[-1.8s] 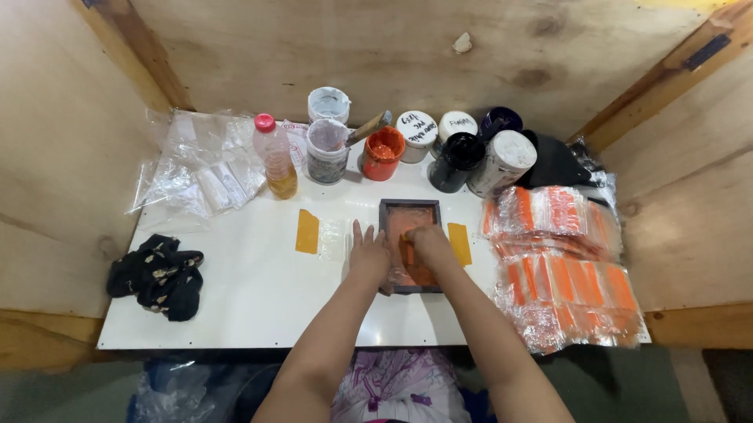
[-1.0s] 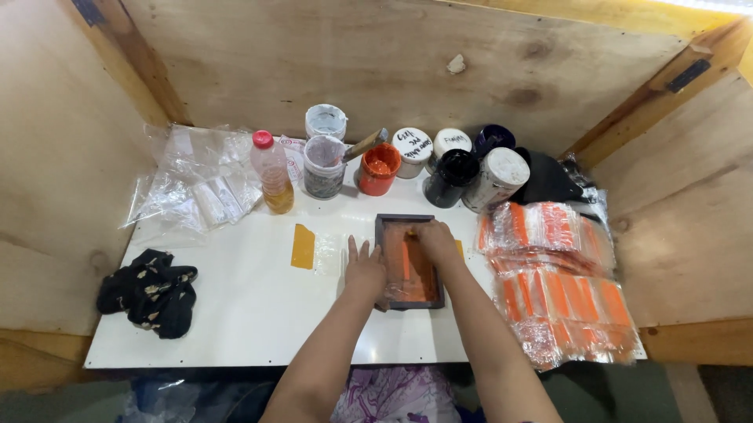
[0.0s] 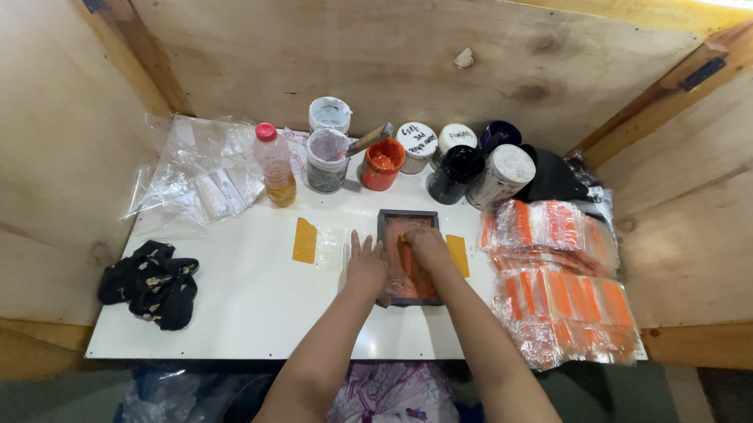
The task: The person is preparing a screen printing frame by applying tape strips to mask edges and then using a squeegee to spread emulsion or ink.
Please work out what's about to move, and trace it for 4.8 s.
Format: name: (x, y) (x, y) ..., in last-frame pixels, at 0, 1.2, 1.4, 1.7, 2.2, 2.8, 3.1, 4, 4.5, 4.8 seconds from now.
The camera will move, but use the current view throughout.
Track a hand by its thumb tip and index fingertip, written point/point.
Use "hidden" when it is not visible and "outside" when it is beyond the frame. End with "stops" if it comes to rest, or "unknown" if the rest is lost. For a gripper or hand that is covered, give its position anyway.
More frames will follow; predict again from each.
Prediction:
dark screen printing frame: (411, 257) (409, 253) (409, 253) (406, 251) (405, 252) (408, 252) (408, 251) (434, 248) (355, 244) (354, 244)
small yellow squeegee: (402, 239) (355, 285) stops
clear plastic sheet printed with orange stripes: (334, 248) (334, 248) (334, 248) (334, 248) (334, 248) (334, 248) (334, 248) (359, 249) (402, 253) (402, 253)
left hand: (382, 296)/(385, 258) (376, 280)/(364, 257) (372, 278)/(356, 256) (374, 281)/(364, 261) (360, 281)/(363, 261) (360, 281)/(363, 261) (360, 281)/(363, 262) (342, 276)/(326, 251) (333, 277)/(323, 262) (328, 276)/(320, 261)
right hand: (412, 239)/(404, 240) (446, 277)/(454, 272) (439, 275)/(450, 272) (433, 277)/(442, 274) (433, 280)/(437, 277) (437, 277)/(441, 275) (438, 278)/(440, 276) (460, 281)/(463, 278) (383, 271)/(388, 268) (381, 271)/(384, 270)

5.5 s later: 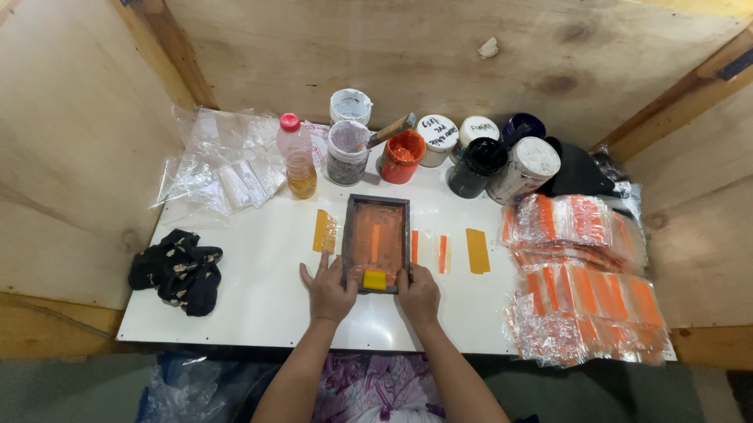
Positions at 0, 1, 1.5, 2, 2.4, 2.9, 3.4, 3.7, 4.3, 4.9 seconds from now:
dark screen printing frame: (376, 243) (375, 244) (375, 243) (386, 242) (395, 244) stops
small yellow squeegee: (375, 280) (375, 280) (375, 280) (375, 280) (375, 280) (375, 280) (375, 280) (375, 280) (375, 280) (390, 292)
clear plastic sheet printed with orange stripes: (425, 251) (425, 249) (426, 249) (436, 249) (447, 249) stops
left hand: (349, 273)/(344, 259) (331, 263)/(332, 248) (342, 262)/(339, 247) (372, 267)/(350, 253) (374, 269)/(359, 254) (363, 270)/(360, 253) (365, 267)/(362, 253) (366, 267)/(361, 253) (384, 281)/(363, 258) (394, 286)/(364, 258)
right hand: (402, 271)/(405, 272) (439, 273)/(435, 263) (423, 276)/(425, 264) (430, 277)/(434, 264) (440, 277)/(446, 263) (440, 276)/(445, 263) (440, 276)/(445, 264) (439, 276)/(446, 262) (436, 275)/(441, 264) (393, 291)/(390, 283)

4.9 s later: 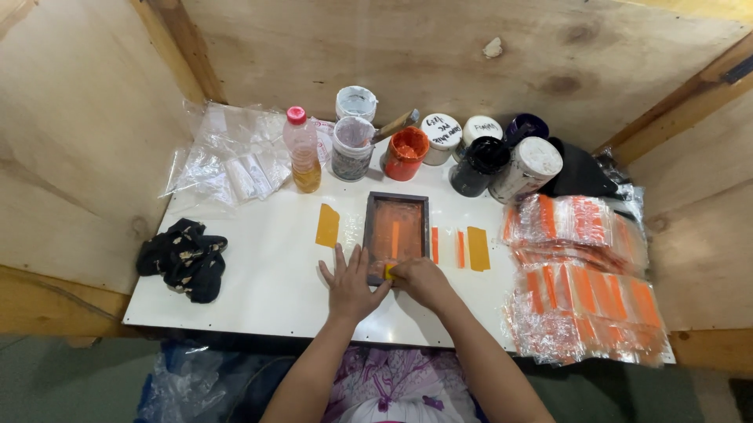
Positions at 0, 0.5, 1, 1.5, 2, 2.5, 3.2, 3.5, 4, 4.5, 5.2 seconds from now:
small yellow squeegee: (389, 271) (401, 251) (372, 248) (383, 215) (372, 251) (383, 216) (354, 266) (369, 236) (380, 204) (374, 200) (384, 215)
right hand: (394, 285)/(391, 277) (412, 253)/(409, 248) (387, 266)/(390, 268) (409, 228)/(406, 218) (397, 267)/(390, 263) (403, 230)/(399, 223) (390, 278)/(389, 269) (397, 246)/(398, 239) (401, 214)/(403, 210) (403, 212)/(398, 212) (403, 235)/(406, 228)

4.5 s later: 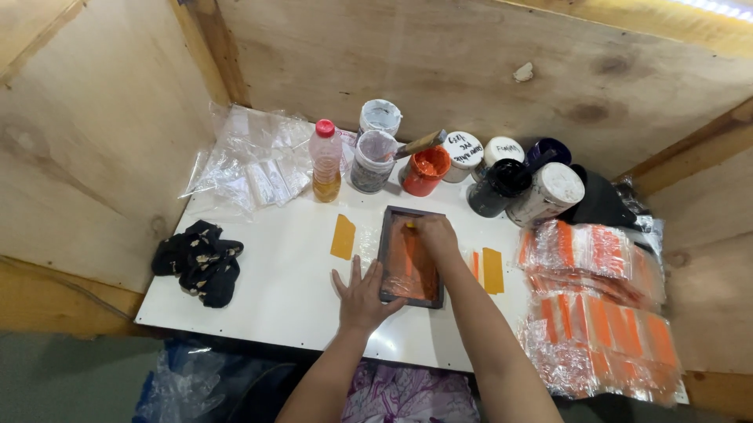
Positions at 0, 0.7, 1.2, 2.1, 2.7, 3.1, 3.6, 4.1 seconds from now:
small yellow squeegee: (411, 224) (415, 240) (407, 243) (420, 239) (412, 227) (407, 250) (409, 274) (411, 225)
right hand: (420, 227)/(415, 227) (419, 250)/(423, 244) (417, 244)/(412, 249) (427, 242)/(426, 246) (416, 231)/(414, 231) (414, 257)/(412, 259) (410, 278)/(407, 274) (415, 227)/(408, 226)

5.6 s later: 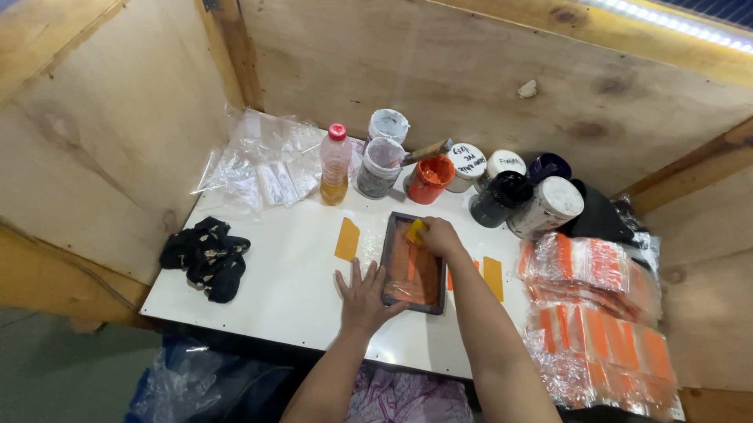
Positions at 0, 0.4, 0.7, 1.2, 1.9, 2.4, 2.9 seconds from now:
small yellow squeegee: (415, 231) (419, 230) (409, 249) (404, 289) (410, 295) stops
left hand: (411, 303)/(382, 269) (412, 303)/(383, 270) (411, 301)/(381, 268) (408, 303)/(383, 265) (399, 259)/(387, 246) (395, 255)/(383, 256) (389, 263)/(386, 251)
right hand: (419, 229)/(419, 224) (421, 237)/(419, 232) (418, 249)/(413, 250) (409, 297)/(406, 289) (474, 308)/(471, 298) (452, 286)/(449, 276) (452, 287)/(443, 281)

